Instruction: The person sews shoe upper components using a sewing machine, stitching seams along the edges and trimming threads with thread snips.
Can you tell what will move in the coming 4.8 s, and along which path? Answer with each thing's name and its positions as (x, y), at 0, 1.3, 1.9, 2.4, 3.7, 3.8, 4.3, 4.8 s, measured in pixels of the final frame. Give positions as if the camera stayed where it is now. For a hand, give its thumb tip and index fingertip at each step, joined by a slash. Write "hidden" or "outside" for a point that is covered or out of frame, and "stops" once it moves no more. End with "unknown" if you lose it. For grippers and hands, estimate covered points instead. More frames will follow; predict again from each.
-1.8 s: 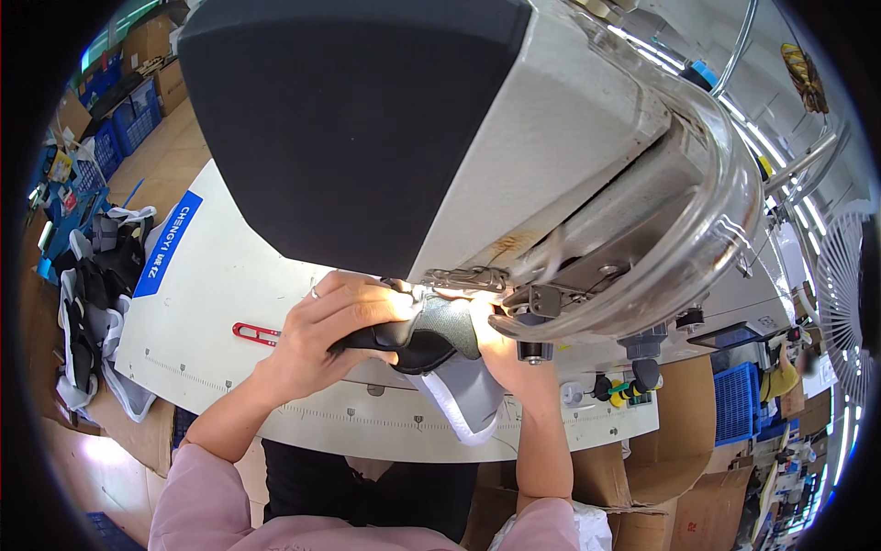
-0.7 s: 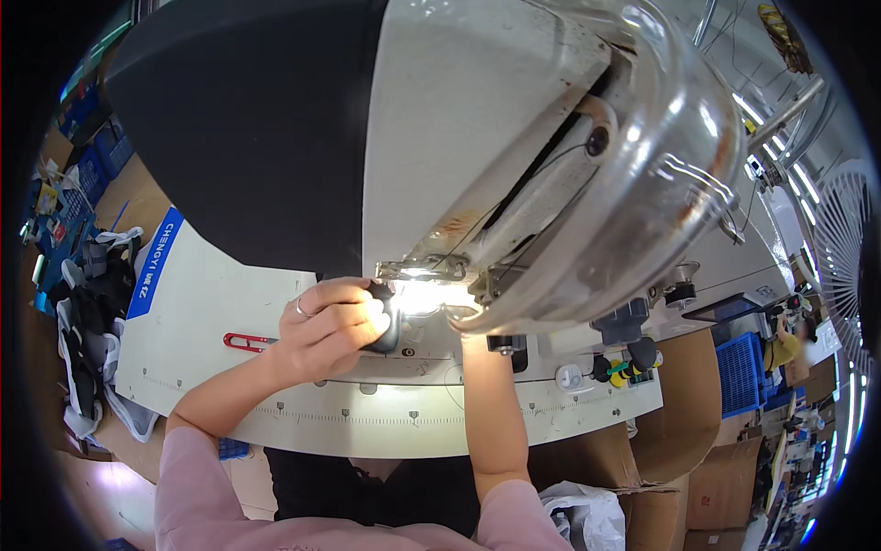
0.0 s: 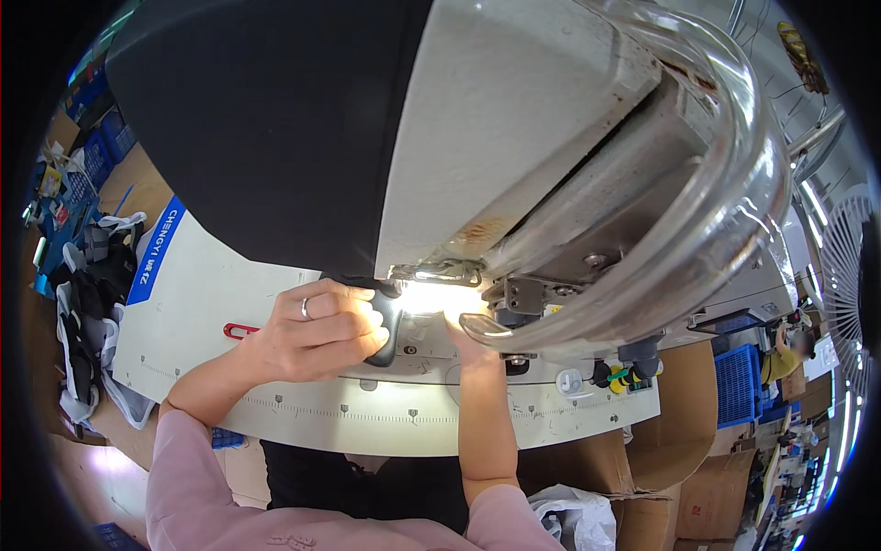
black shoe upper with white lining: (385, 328) (385, 322) (254, 256) (298, 387) (359, 438) (358, 438) (362, 372) (352, 363)
left hand: (358, 336)/(375, 338) (348, 324)/(366, 323) (211, 200)/(219, 186) (276, 320)/(292, 260) (347, 370)/(338, 337) (350, 349)/(349, 326) (376, 252)/(377, 237) (362, 246)/(367, 238)
right hand: (448, 298)/(457, 283) (454, 288)/(452, 285) (301, 336)/(305, 321) (287, 400)/(333, 388) (412, 433)/(464, 404) (363, 424)/(387, 383) (402, 325)/(402, 327) (397, 320)/(397, 319)

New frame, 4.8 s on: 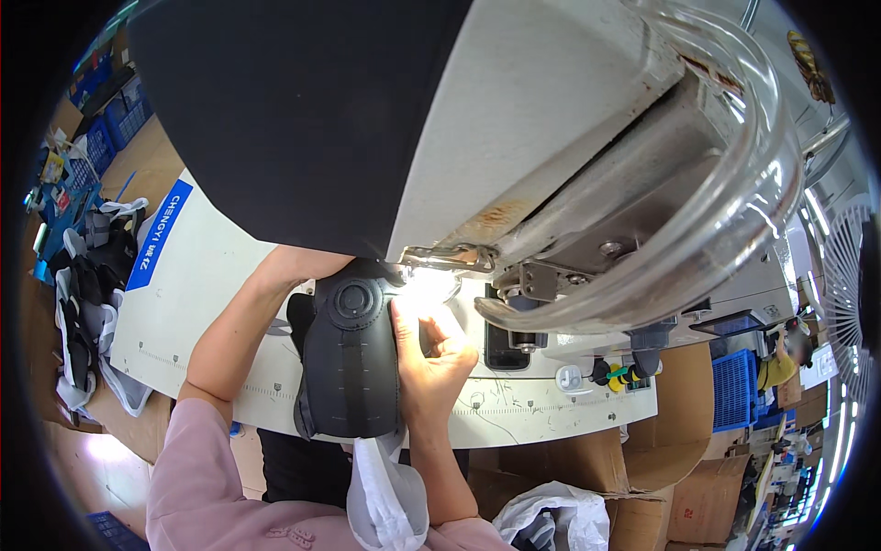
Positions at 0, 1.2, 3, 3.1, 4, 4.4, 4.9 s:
black shoe upper with white lining: (354, 353) (374, 344) (576, 454) (601, 475) hidden hidden hidden
black shoe upper with white lining: hidden hidden hidden hidden (96, 338) (105, 310) (68, 235)
red thread snips: (278, 328) (278, 328) (250, 281) (250, 290) stops
left hand: (366, 235)/(372, 227) (364, 219)/(371, 206) (266, 298)/(261, 266) (264, 297)/(258, 264) (105, 372)/(87, 371) (120, 329)/(113, 319) (85, 267)/(74, 261)
right hand: (401, 309)/(401, 309) (413, 334)/(418, 318) (521, 492)/(527, 485) (550, 506)/(558, 501) (319, 402)/(305, 385) (321, 392)/(311, 378) (301, 359)/(290, 342)

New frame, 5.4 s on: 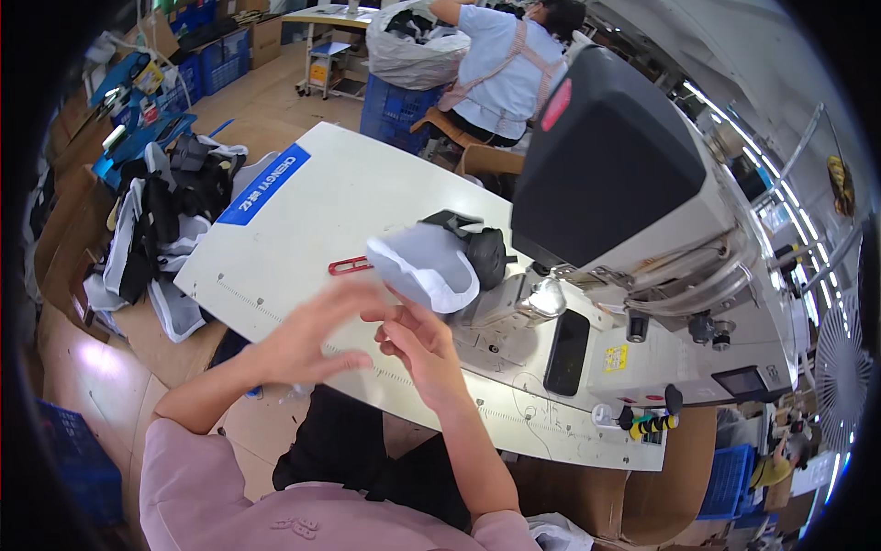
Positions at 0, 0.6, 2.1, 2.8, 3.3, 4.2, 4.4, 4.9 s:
black shoe upper with white lining: (440, 262) (448, 273) (495, 339) (491, 336) (504, 335) (493, 337) (501, 338) (510, 311)
left hand: (367, 355)/(372, 312) (468, 252)/(498, 238) (476, 313)/(497, 305) (486, 315)/(509, 297) (476, 313)/(504, 297) (468, 316)/(488, 300) (473, 319)/(496, 303) (492, 370)/(500, 344)
right hand: (389, 325)/(380, 300) (448, 331)/(441, 340) (539, 324)/(556, 324) (532, 345)/(533, 321) (518, 326)/(545, 304) (510, 322)/(521, 313) (517, 327)/(526, 317) (511, 329)/(547, 309)

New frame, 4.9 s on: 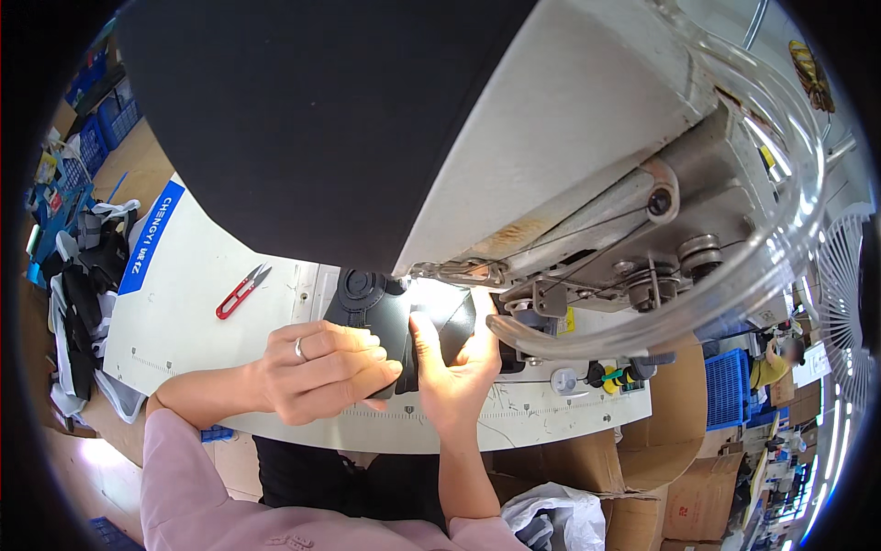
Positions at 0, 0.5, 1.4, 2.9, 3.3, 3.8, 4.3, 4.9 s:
black shoe upper with white lining: (385, 324) (385, 312) (407, 314) (387, 288) (388, 282) (282, 324) (276, 402) (340, 399)
left hand: (390, 396)/(387, 365) (401, 382)/(398, 352) (375, 339)/(385, 314) (365, 287)/(388, 280) (369, 292)/(384, 271) (280, 330)/(256, 259) (225, 376)/(243, 362) (285, 361)/(293, 348)
right hand: (414, 330)/(457, 292) (423, 326)/(467, 287) (422, 337)/(442, 318) (419, 314)/(429, 304) (414, 315)/(427, 302) (308, 376)/(317, 332) (397, 382)/(398, 359) (430, 334)/(440, 341)

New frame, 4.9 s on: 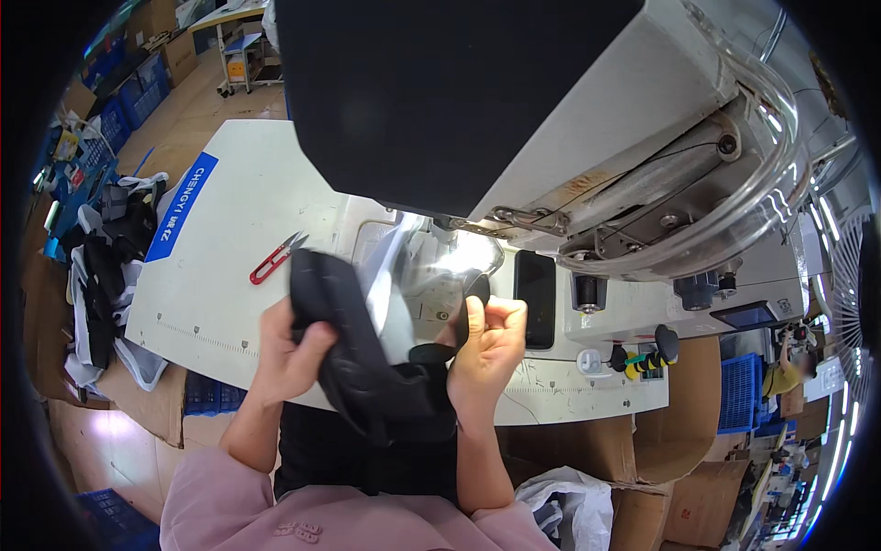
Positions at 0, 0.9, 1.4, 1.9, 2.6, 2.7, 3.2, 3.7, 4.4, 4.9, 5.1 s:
black shoe upper with white lining: (374, 361) (408, 321) (410, 320) (408, 301) (415, 307) (416, 303) (419, 290) (434, 304) (448, 310) stops
left hand: (323, 319)/(329, 309) (404, 284)/(398, 282) (402, 272)/(390, 283) (401, 388)/(412, 315) (412, 384)/(415, 373) (417, 383)/(419, 375) (418, 357)/(418, 347) (412, 388)/(438, 335) (394, 333)/(425, 323) (396, 324)/(434, 309) (388, 320)/(431, 305)
right hand: (466, 300)/(475, 308) (466, 294)/(467, 273) (463, 288)/(461, 267) (450, 318)/(453, 295) (473, 332)/(454, 303) (475, 332)/(456, 304) (475, 303)/(458, 280) (479, 318)/(471, 302) (492, 315)/(452, 300) (490, 314)/(454, 289) (492, 312)/(470, 288)

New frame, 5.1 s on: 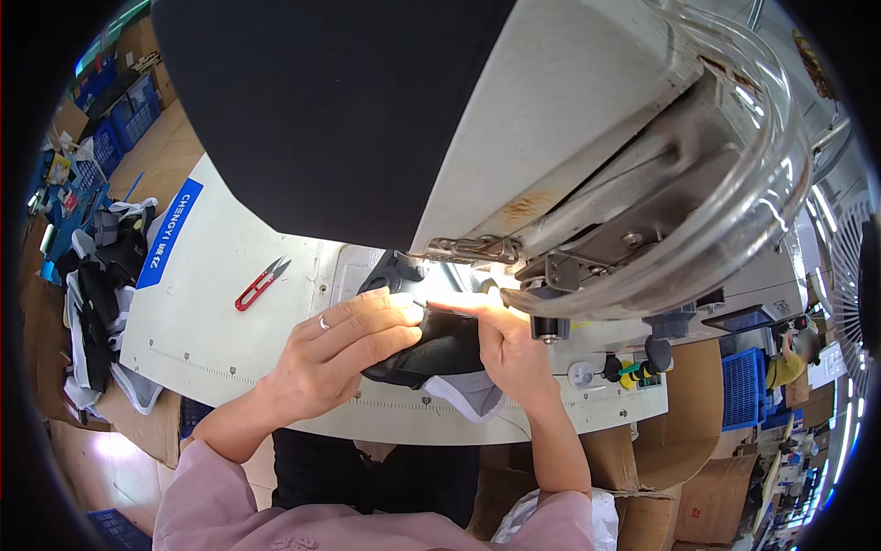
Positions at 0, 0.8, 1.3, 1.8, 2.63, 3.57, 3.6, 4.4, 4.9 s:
black shoe upper with white lining: (431, 333) (433, 332) (442, 324) (445, 319) (364, 246) (400, 308) (401, 306) (398, 302) (393, 276)
left hand: (364, 346)/(405, 331) (367, 340)/(402, 328) (374, 334)/(411, 320) (379, 318)/(410, 304) (326, 249)/(342, 227) (370, 325)/(396, 313) (370, 325)/(396, 313) (365, 296)/(393, 295) (358, 283)/(382, 251)
right hand: (475, 332)/(450, 309) (471, 335)/(473, 304) (490, 290)/(483, 286) (489, 295)/(494, 282) (464, 274)/(465, 260) (447, 286)/(446, 266) (448, 285)/(446, 264) (473, 294)/(474, 272) (481, 268)/(481, 260)

